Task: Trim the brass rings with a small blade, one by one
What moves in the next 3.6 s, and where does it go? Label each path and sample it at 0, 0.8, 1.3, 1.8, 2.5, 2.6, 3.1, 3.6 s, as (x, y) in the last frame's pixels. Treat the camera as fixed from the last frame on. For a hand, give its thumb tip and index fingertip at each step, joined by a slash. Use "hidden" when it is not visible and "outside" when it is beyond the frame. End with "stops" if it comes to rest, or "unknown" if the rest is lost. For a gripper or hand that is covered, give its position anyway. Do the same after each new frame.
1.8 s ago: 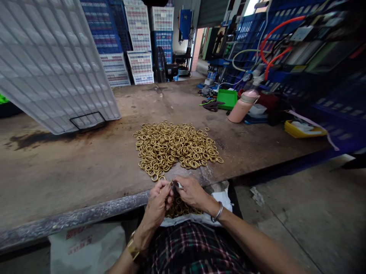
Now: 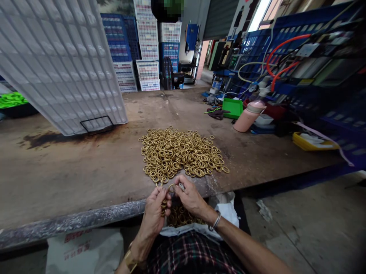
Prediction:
small trimming blade: (181, 186) (183, 190) (185, 187) (177, 197) (177, 198) (176, 198) (182, 184) (176, 173)
bunch of brass rings: (164, 206) (168, 209) (170, 212) (172, 211) (176, 223) (177, 225) (181, 236) (176, 221)
left hand: (167, 188)/(166, 193) (171, 191)/(172, 198) (173, 194)/(173, 200) (173, 191)/(173, 199) (174, 193)/(174, 200) (174, 192)/(174, 200) (188, 216)/(187, 226) (178, 207)/(178, 207)
right hand: (175, 186)/(175, 187) (174, 191)/(177, 194) (179, 187)/(177, 192) (183, 200)/(176, 196) (182, 198)/(177, 195) (181, 199)/(176, 196) (187, 187)/(182, 182) (180, 174)/(176, 169)

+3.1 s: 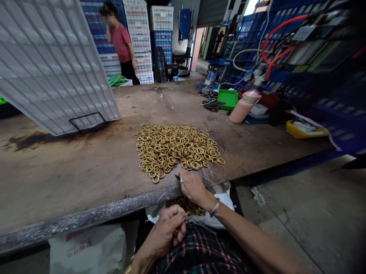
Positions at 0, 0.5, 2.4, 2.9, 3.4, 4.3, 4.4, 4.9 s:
small trimming blade: (179, 178) (173, 168) (187, 171) (184, 173) (179, 176) (187, 171) stops
bunch of brass rings: (178, 228) (174, 214) hidden hidden hidden hidden hidden hidden
left hand: (185, 209)/(184, 218) (176, 201)/(175, 201) (177, 172)/(176, 178) (171, 170)/(169, 175) (171, 170)/(168, 171) (179, 169)/(178, 170) (180, 171)/(178, 171) (176, 174)/(175, 176)
right hand: (183, 180)/(179, 176) (176, 168)/(172, 163) (180, 169)/(177, 172) (177, 173)/(175, 170) (179, 178)/(170, 171) (180, 169)/(180, 175) (181, 169)/(181, 176) (178, 171)/(178, 175)

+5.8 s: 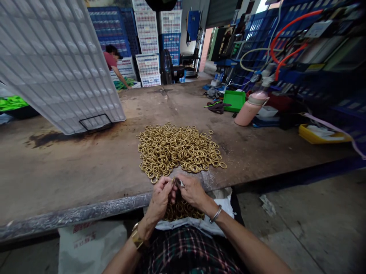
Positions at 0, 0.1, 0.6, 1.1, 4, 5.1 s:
small trimming blade: (179, 183) (177, 185) (176, 184) hidden (177, 173) (185, 168)

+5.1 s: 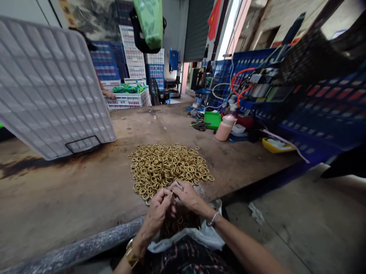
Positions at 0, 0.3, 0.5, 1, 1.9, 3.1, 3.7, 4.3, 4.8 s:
small trimming blade: (179, 186) (180, 193) (176, 199) (175, 200) (188, 186) (179, 184) (173, 195) (172, 195) (194, 188)
left hand: (173, 194)/(173, 200) (173, 197)/(174, 202) (173, 197)/(173, 202) (175, 198)/(174, 206) (169, 199)/(169, 198) (170, 192)/(170, 196) (170, 192)/(170, 198) (170, 192)/(169, 200) (162, 190)/(162, 196)
right hand: (173, 187)/(171, 193) (176, 193)/(173, 196) (178, 201)/(174, 202) (177, 200)/(175, 199) (187, 187)/(183, 186) (173, 185)/(172, 191) (176, 196)/(172, 195) (175, 196)/(172, 194) (190, 187)/(189, 188)

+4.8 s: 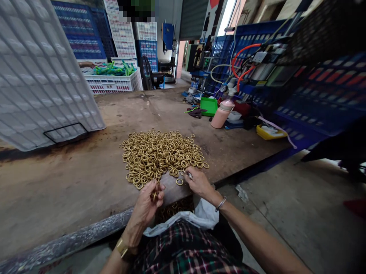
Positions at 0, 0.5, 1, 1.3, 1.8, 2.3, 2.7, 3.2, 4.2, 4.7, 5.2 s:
small trimming blade: (189, 175) (181, 182) (174, 178) (173, 180) (175, 178) (167, 188) (167, 189) (179, 173) (169, 183) (170, 181) (168, 185)
bunch of brass rings: (154, 195) (158, 201) hidden hidden hidden hidden hidden (160, 203) hidden hidden hidden
left hand: (157, 180)/(157, 185) (162, 183)/(160, 189) (167, 187)/(168, 184) (166, 184)/(167, 187) (164, 184)/(164, 190) (165, 185)/(164, 191) (164, 187)/(164, 194) (162, 185)/(163, 191) (160, 181)/(161, 187) (162, 185)/(163, 190) (161, 186)/(162, 191)
right hand: (185, 175)/(184, 175) (182, 184)/(179, 180) (167, 184)/(168, 184) (165, 181)/(168, 186) (168, 178)/(166, 185) (171, 189)/(167, 189) (171, 188)/(168, 186) (179, 173)/(179, 171) (164, 180)/(162, 184) (163, 181)/(163, 186) (167, 186)/(163, 188)

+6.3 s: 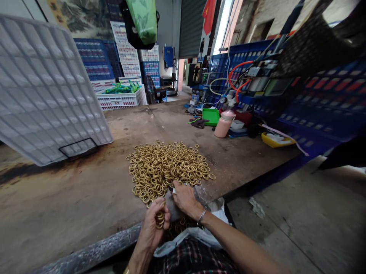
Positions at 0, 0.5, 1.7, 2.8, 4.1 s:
small trimming blade: (173, 190) (178, 198) (176, 216) (181, 186) (174, 202)
brass ring: hidden (171, 200) (174, 211) hidden hidden
bunch of brass rings: (160, 219) (163, 217) (173, 233) (170, 225) (171, 215)
left hand: (163, 202)/(163, 202) (166, 199)/(166, 203) (174, 211)/(174, 219) (173, 207)/(172, 212) (171, 198)/(173, 203)
right hand: (175, 192)/(174, 186) (175, 199)/(172, 197) (180, 218)/(175, 216) (184, 188)/(180, 184) (178, 205)/(173, 202)

